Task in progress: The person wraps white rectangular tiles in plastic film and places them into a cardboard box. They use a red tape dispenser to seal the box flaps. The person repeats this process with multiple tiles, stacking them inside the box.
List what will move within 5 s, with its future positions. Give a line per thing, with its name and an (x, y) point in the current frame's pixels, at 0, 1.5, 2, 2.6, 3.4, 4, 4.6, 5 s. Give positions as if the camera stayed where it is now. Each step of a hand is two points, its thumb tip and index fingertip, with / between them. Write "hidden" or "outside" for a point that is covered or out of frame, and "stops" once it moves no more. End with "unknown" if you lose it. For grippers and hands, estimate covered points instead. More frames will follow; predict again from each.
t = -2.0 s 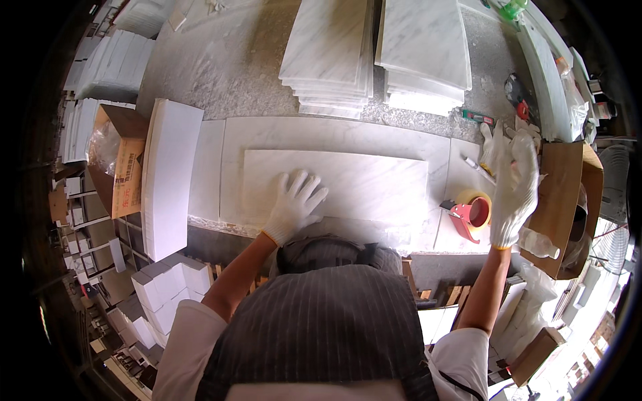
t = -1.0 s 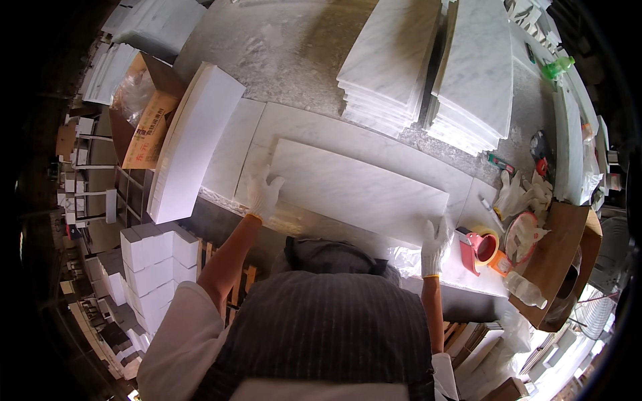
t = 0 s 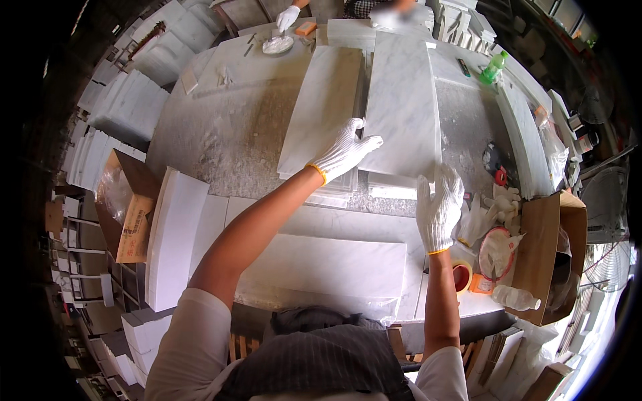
white marble tile: (401, 105) (316, 286) (319, 264) (322, 260) (325, 260) (328, 255) stops
clear plastic film: (326, 303) (326, 303) (326, 303) (326, 303) (326, 303) (317, 303) (304, 263) (315, 267)
left hand: (382, 144)/(357, 128) (237, 261)/(244, 256) (253, 238)/(249, 233) (256, 244)/(244, 229) (247, 249)/(238, 235) (253, 287)/(247, 285) (229, 222)/(240, 217) (307, 284)/(309, 267)
right hand: (422, 182)/(440, 166) (385, 307)/(374, 296) (366, 288)/(361, 276) (406, 285)/(410, 278) (398, 276)/(409, 267) (396, 299)/(397, 298) (413, 238)/(403, 234) (346, 281)/(348, 261)

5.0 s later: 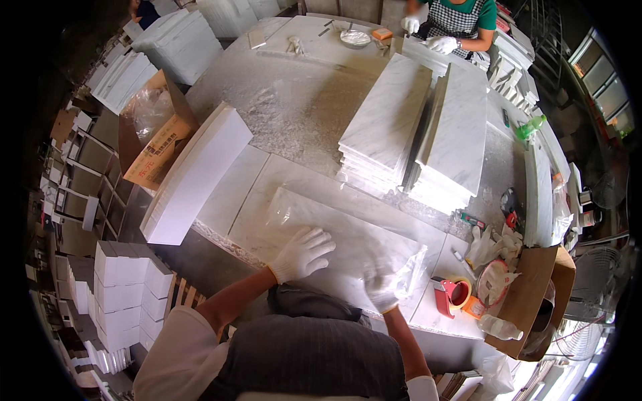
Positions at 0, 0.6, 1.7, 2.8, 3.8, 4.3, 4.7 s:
white marble tile: (389, 110) (389, 110) (389, 110) (389, 110) (360, 105) (357, 94) (280, 108)
clear plastic film: (346, 241) (340, 236) (328, 230) (355, 241) (421, 253) (414, 252) (402, 238)
left hand: (326, 259)/(332, 242) (295, 195)/(283, 182) (294, 184)/(293, 186) (388, 173)/(392, 162) (346, 86)/(345, 92) (346, 76)/(347, 83) (246, 115)/(251, 112)
right hand: (364, 265)/(373, 246) (416, 236)/(446, 241) (425, 235)/(423, 242) (417, 236)/(419, 238) (413, 231)/(414, 236) (414, 229)/(416, 232) (417, 234)/(419, 237)

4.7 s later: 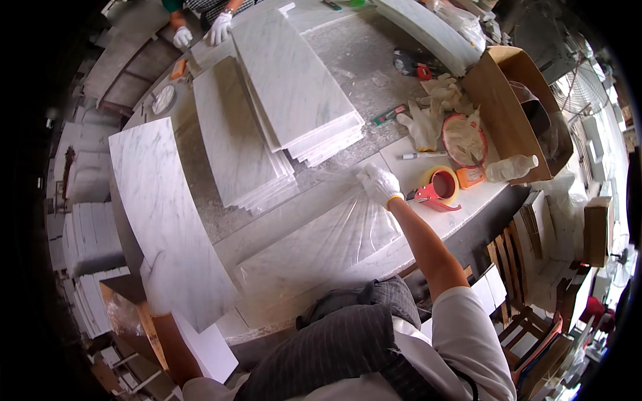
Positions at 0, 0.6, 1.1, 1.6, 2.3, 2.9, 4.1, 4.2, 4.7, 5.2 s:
white marble tile: (169, 226) (307, 293) (312, 265) (313, 258) (316, 251) stops
white marble tile: (291, 78) (291, 78) (291, 78) (291, 78) (291, 78) (291, 78) (281, 72) (276, 72) stops
clear plastic film: (321, 239) (314, 219) (316, 201) (315, 202) (312, 200) (312, 199) (326, 197) (321, 200) (323, 199) (319, 205)
left hand: (159, 257)/(160, 250) (294, 315)/(292, 296) (313, 285)/(317, 268) (315, 279)/(312, 262) (375, 274)/(364, 240) (375, 247)/(373, 223) (310, 138)/(300, 122) (281, 137)/(273, 127) (266, 81)/(235, 87) (265, 60)/(253, 73)
right hand: (360, 176)/(366, 176) (365, 165)/(368, 163) (363, 166)/(366, 169) (363, 167)/(368, 169) (364, 166)/(369, 168) (364, 167)/(369, 167) (365, 172)/(369, 170) (364, 172)/(369, 170) (366, 174)/(372, 175) (368, 176)/(375, 179)

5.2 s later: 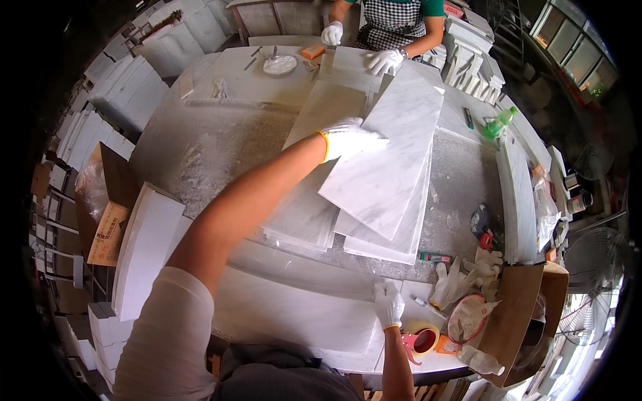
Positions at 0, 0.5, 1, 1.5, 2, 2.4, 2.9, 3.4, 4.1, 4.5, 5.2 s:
white marble tile: (386, 150) (368, 171) (291, 329) (283, 322) (295, 308) (287, 307) stops
clear plastic film: (321, 273) (325, 274) (321, 268) (322, 271) (323, 268) (317, 262) (319, 260) (303, 263) (299, 265) (305, 265) (285, 312)
left hand: (392, 140)/(370, 131) (363, 165)/(358, 157) (239, 337)/(236, 320) (244, 316)/(241, 308) (270, 289)/(267, 273) (334, 313)/(338, 290) (307, 298)/(299, 274) (234, 265)/(228, 264) (228, 256)/(221, 248) (236, 254)/(228, 245) (198, 294)/(197, 291)
right hand: (377, 285)/(380, 291) (377, 282)/(380, 283) (381, 281)/(379, 282) (379, 282)/(379, 285) (382, 281)/(382, 285) (384, 279)/(384, 282) (387, 275)/(385, 279) (381, 274)/(378, 275) (379, 277)/(380, 273) (387, 279)/(387, 271) (374, 347)/(374, 343)

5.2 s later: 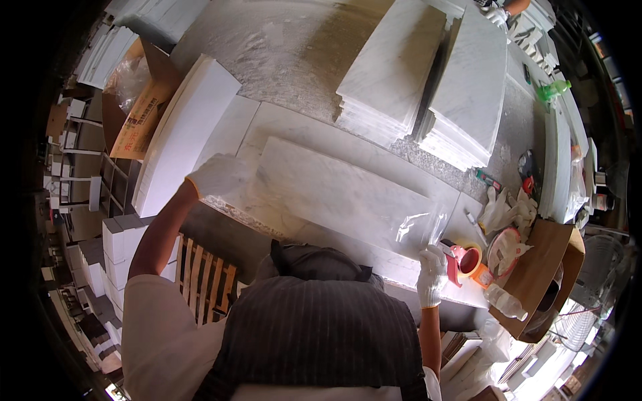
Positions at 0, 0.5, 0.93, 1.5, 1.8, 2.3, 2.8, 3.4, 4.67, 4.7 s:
white marble tile: (393, 62) (393, 62) (393, 62) (393, 62) (393, 62) (393, 62) (393, 62) (393, 62) (387, 54) (385, 52)
left hand: (246, 175)/(245, 173) (373, 236)/(392, 218) (368, 245)/(386, 229) (397, 191)/(409, 173) (395, 255)/(416, 243) (394, 258)/(413, 249) (387, 244)/(394, 234) (335, 133)/(328, 109) (382, 38)/(372, 43) (384, 36)/(378, 44)
right hand: (422, 259)/(424, 254) (426, 253)/(442, 245) (435, 241)/(429, 240) (429, 246)/(426, 246) (429, 246)/(423, 249) (450, 255)/(446, 251) (405, 220)/(417, 201) (404, 227)/(417, 207) (402, 233)/(413, 214) (402, 233)/(413, 214)

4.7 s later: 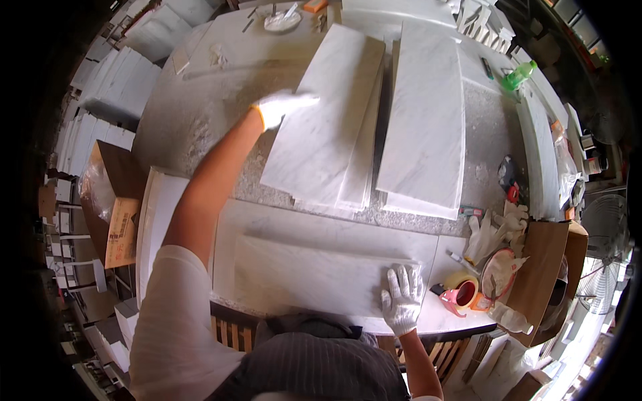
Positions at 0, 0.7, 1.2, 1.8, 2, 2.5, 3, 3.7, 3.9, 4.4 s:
white marble tile: (324, 115) (230, 173) (329, 248) (333, 274) (328, 281) (327, 272) (321, 272) (327, 265) (328, 262) (330, 257)
left hand: (318, 98)/(317, 104) (199, 191)/(203, 180) (253, 300)/(249, 278) (302, 296)/(323, 289) (310, 301)/(323, 297) (315, 306)/(319, 301) (316, 310)/(323, 298) (248, 225)/(249, 223) (249, 218)/(250, 216) (264, 228)/(263, 214)
right hand: (385, 292)/(392, 272) (385, 290)/(392, 269) (391, 293)/(400, 275) (402, 299)/(407, 289) (405, 299)/(403, 293) (413, 305)/(412, 287) (441, 305)/(448, 290) (406, 291)/(409, 284) (406, 294)/(411, 287) (357, 361)/(374, 368)

